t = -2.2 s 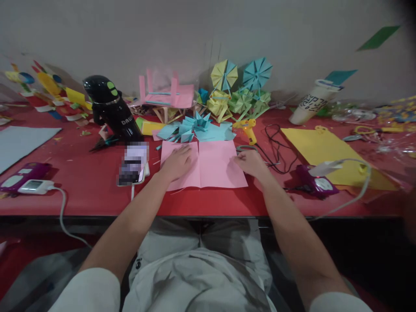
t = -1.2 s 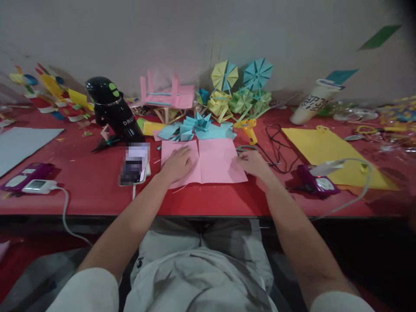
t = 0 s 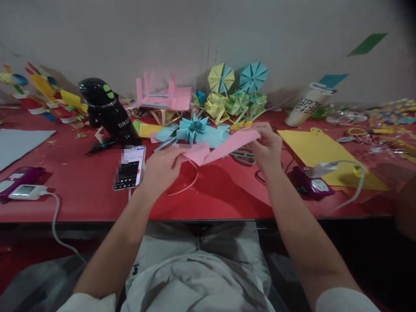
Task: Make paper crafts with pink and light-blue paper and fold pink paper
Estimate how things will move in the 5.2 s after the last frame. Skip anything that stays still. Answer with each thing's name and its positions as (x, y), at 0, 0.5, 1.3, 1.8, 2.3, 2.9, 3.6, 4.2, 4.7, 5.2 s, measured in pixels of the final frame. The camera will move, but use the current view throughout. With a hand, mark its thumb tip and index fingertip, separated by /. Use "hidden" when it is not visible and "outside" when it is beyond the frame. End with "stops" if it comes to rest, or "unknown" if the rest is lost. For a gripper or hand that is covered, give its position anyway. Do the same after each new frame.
pink paper half-sheet: (231, 145) (252, 130) (225, 175) (225, 180) (222, 181) (223, 181) (222, 174) stops
pink paper half-sheet: (190, 154) (209, 103) (182, 185) (181, 183) (180, 183) (181, 183) (180, 179) (181, 174) stops
left hand: (179, 157)/(186, 152) (203, 179)/(211, 177) (183, 158)/(189, 155) (196, 165)/(199, 154) (196, 164)/(198, 152) stops
right hand: (243, 132)/(242, 132) (269, 114)/(266, 116) (230, 163)/(231, 154) (232, 157)/(238, 161) (233, 156)/(237, 163) (232, 157)/(241, 164) (230, 157)/(238, 164) (232, 157)/(237, 162) (232, 158)/(238, 164) (234, 153)/(240, 164)

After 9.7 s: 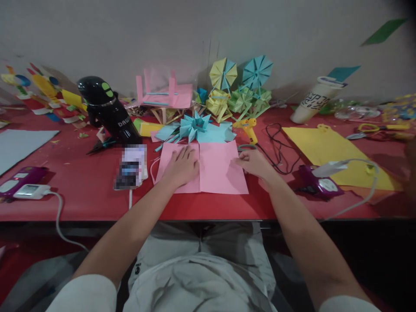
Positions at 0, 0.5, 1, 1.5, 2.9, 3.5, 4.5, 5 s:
pink paper half-sheet: (222, 168) (223, 169) (227, 163) (217, 148) (221, 145) (219, 144) (235, 116) (216, 160)
left hand: (196, 162)/(195, 150) (197, 161)/(194, 150) (193, 160)/(196, 149) (202, 145)/(196, 135) (199, 154)/(199, 155) (196, 155)/(195, 158) (197, 145)/(195, 151) (197, 148)/(197, 142)
right hand: (233, 161)/(240, 164) (234, 160)/(242, 164) (236, 154)/(241, 157) (231, 143)/(233, 142) (233, 135)/(235, 137) (233, 135)/(233, 136) (245, 129)/(249, 128) (231, 149)/(233, 151)

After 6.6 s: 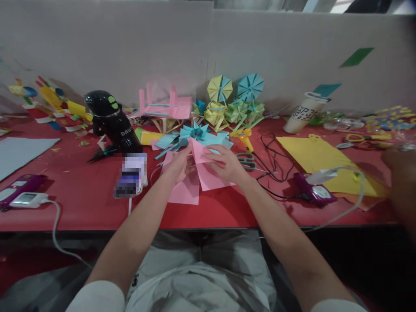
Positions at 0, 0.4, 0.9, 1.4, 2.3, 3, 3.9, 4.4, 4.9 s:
pink paper half-sheet: (209, 168) (200, 162) (212, 144) (212, 167) stops
left hand: (197, 147)/(199, 151) (194, 157)/(192, 150) (195, 147)/(193, 143) (203, 156)/(196, 151) (194, 150)/(189, 147) (191, 148)/(183, 147) (191, 149)/(182, 146) (189, 146)/(181, 146) (186, 145)/(180, 144)
right hand: (207, 164)/(201, 158) (204, 188)/(196, 156) (217, 152)/(216, 147) (213, 153)/(214, 151) (213, 155)/(216, 155) (215, 155)/(215, 151) (213, 157)/(214, 149) (214, 155)/(215, 149) (215, 154)/(215, 149)

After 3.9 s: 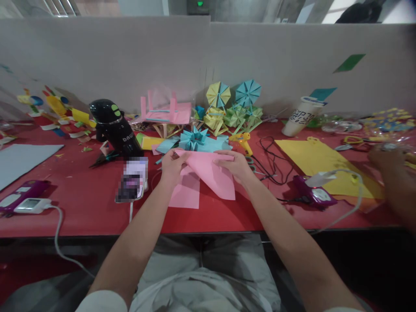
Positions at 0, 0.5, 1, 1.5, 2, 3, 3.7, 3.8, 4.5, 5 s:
left hand: (191, 153)/(182, 151) (189, 151)/(182, 151) (186, 149)/(180, 149) (185, 148)/(180, 149) (182, 148)/(179, 148) (181, 147)/(181, 144) (182, 150)/(178, 146) (181, 149)/(178, 146) (180, 149)/(179, 146) (179, 150)/(177, 142)

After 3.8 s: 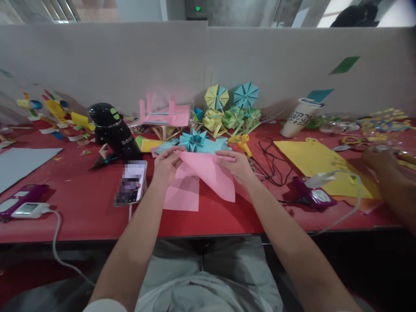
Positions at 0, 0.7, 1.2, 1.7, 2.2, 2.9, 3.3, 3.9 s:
left hand: (180, 152)/(177, 148) (179, 152)/(178, 148) (178, 152)/(176, 145) (178, 151)/(176, 144) (178, 150)/(176, 147) (175, 150)/(176, 144) (177, 150)/(176, 144) (204, 161)/(196, 154)

